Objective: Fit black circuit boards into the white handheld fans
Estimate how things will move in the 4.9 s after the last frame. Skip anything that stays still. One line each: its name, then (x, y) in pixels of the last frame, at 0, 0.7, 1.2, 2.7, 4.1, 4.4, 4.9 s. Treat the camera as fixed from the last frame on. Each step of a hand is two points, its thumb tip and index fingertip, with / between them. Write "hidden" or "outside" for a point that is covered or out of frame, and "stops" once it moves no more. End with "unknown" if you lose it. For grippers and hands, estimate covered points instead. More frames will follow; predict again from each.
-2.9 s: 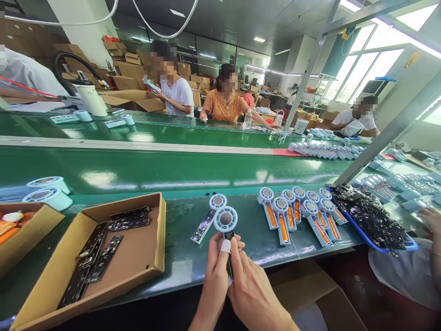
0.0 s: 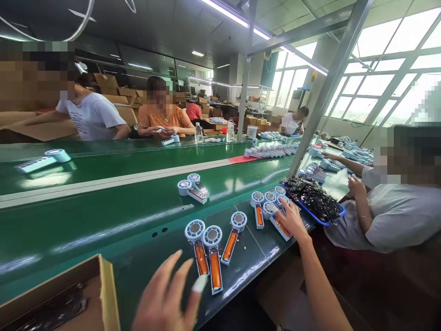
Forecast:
pale blue-white handheld fan: (199, 248) (178, 257) (165, 258) (173, 288) (170, 301) (165, 310) (170, 300)
pale blue-white handheld fan: (214, 257) (200, 274) (183, 261) (189, 265) stops
pale blue-white handheld fan: (233, 237) (211, 242) (195, 246) (204, 243) stops
pale blue-white handheld fan: (258, 210) (258, 210) (228, 233) (224, 237) stops
pale blue-white handheld fan: (277, 220) (253, 228) (254, 228) stops
pale blue-white handheld fan: (287, 208) (272, 214) stops
pale blue-white handheld fan: (283, 195) (269, 198) stops
left hand: (185, 286)/(186, 263) (215, 230)/(216, 213) (204, 244)/(203, 226) (156, 318)/(161, 312) outside outside/(169, 318) outside/(169, 311)
right hand: (278, 208)/(280, 198) (260, 204)/(264, 196) (228, 218)/(221, 209) (192, 287)/(183, 281) (184, 298)/(173, 314) (183, 307)/(174, 325) (181, 306)/(174, 320)

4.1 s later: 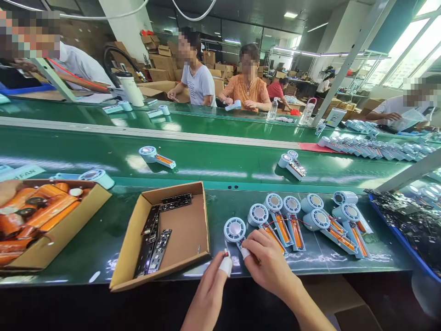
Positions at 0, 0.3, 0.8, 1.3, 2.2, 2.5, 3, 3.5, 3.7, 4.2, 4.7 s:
pale blue-white handheld fan: (240, 245) (235, 248) (238, 243) (238, 243) (240, 252) (240, 252) (239, 252) (240, 254) stops
black circuit board: (225, 257) (228, 259) (228, 258) (229, 256) (219, 267) (221, 256) (225, 257) (223, 262) (222, 265) (225, 258) (226, 260)
left hand: (222, 259)/(226, 258) (230, 260)/(234, 254) (227, 262)/(234, 250) (223, 263)/(235, 249) (214, 271)/(231, 244) (215, 268)/(235, 249) (227, 264)/(234, 260) (223, 263)/(224, 245) (224, 266)/(229, 252) (223, 270)/(230, 253) (223, 272)/(232, 255)
right hand: (249, 249)/(240, 255) (248, 256)/(240, 263) (245, 253)/(240, 260) (246, 251)/(238, 253) (259, 259)/(240, 257) (254, 265)/(241, 270) (238, 255)/(230, 260) (242, 247)/(235, 253) (240, 251)/(236, 258) (236, 251)/(231, 259) (238, 253)/(231, 261)

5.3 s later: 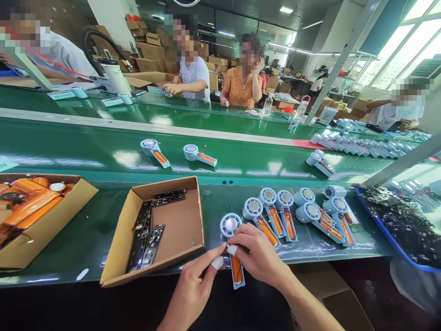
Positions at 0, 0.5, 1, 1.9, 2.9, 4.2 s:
black circuit board: (221, 252) (210, 259) (215, 257) (219, 254) (220, 252) (262, 264)
left hand: (220, 258)/(229, 249) (209, 261)/(218, 240) (206, 271)/(232, 253) (214, 260)/(224, 251) (215, 267)/(226, 253) (238, 245)/(238, 233)
right hand: (233, 245)/(224, 249) (248, 261)/(232, 252) (231, 246)/(223, 245) (231, 243)/(225, 244) (232, 246)/(223, 250) (252, 261)/(254, 242)

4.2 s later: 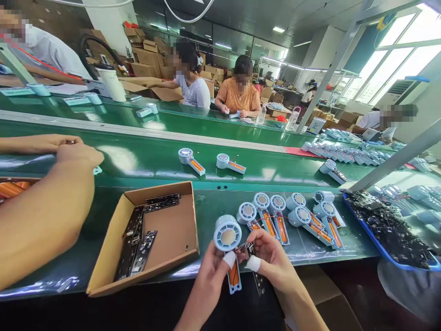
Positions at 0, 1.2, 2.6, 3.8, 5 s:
pale blue-white handheld fan: (230, 255) (232, 251) (222, 227) (216, 229) (216, 229)
pale blue-white handheld fan: (253, 223) (253, 223) (253, 223) (257, 228) (250, 245)
black circuit board: (255, 267) (241, 258) (223, 234) (209, 239) (209, 239)
black circuit board: (163, 202) (163, 202) (163, 202) (170, 208) (173, 209)
left hand: (232, 249)/(232, 238) (236, 254)/(229, 237) (168, 229)/(171, 238) (156, 201)/(153, 209) (231, 251)/(233, 248)
right hand: (246, 264)/(248, 246) (244, 248)/(244, 274) (228, 247)/(227, 223) (263, 233)/(256, 228) (256, 242)/(250, 243)

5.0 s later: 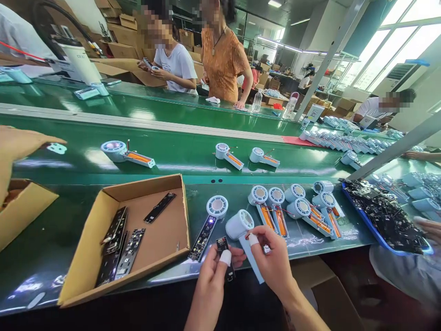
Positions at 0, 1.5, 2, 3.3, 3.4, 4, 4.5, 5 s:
left hand: (228, 249)/(230, 245) (231, 251)/(230, 266) (221, 258)/(232, 255) (219, 255)/(221, 247) (220, 255)/(224, 248) (228, 251)/(230, 262) (228, 258)/(232, 256) (221, 263)/(227, 246)
right hand: (254, 238)/(247, 240) (241, 244)/(235, 250) (238, 241)/(231, 244) (232, 242)/(229, 245) (234, 246)/(224, 249) (237, 253)/(224, 253) (239, 250)/(229, 254) (239, 247)/(230, 252)

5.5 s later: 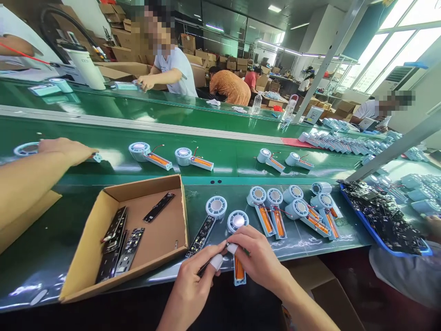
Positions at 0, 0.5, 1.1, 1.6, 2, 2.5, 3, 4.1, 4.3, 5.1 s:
pale blue-white handheld fan: (238, 246) (238, 247) (239, 246) (238, 246) (239, 246) (239, 248) (241, 249) (234, 257) stops
black circuit board: (214, 258) (218, 253) (218, 252) (224, 251) (225, 252) (226, 250) (232, 248) (258, 273) (255, 258) (242, 263)
left hand: (220, 256)/(229, 248) (212, 260)/(228, 238) (215, 256)/(222, 244) (221, 266)/(227, 249) (220, 264)/(229, 248) (220, 260)/(232, 249) (226, 257)/(236, 241) (233, 248)/(238, 245) (233, 250)/(234, 242) (226, 252)/(236, 241)
right hand: (233, 243)/(222, 247) (251, 246)/(242, 245) (236, 246)/(224, 247) (235, 246)/(227, 251) (237, 247)/(227, 252) (236, 246)/(226, 246) (236, 243)/(230, 243) (250, 252)/(245, 251) (245, 262)/(246, 240) (238, 261)/(248, 280)

